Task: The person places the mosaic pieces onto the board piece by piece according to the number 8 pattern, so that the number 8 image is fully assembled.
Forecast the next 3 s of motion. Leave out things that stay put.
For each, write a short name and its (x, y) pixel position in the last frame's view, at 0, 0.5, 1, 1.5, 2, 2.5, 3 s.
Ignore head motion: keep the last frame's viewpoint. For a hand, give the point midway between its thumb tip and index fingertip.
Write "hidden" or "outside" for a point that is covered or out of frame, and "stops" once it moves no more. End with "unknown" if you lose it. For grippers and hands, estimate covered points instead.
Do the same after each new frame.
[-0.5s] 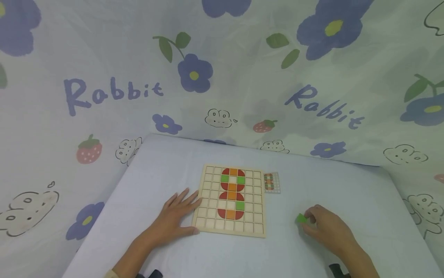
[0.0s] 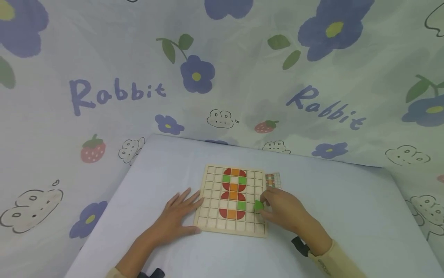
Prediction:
green square mosaic tile: (259, 205) (229, 203) (224, 203) (223, 204) (222, 204) (222, 204) hidden
right hand: (255, 210) (226, 207) (221, 208) (217, 204) (215, 203) (213, 205) (213, 213)

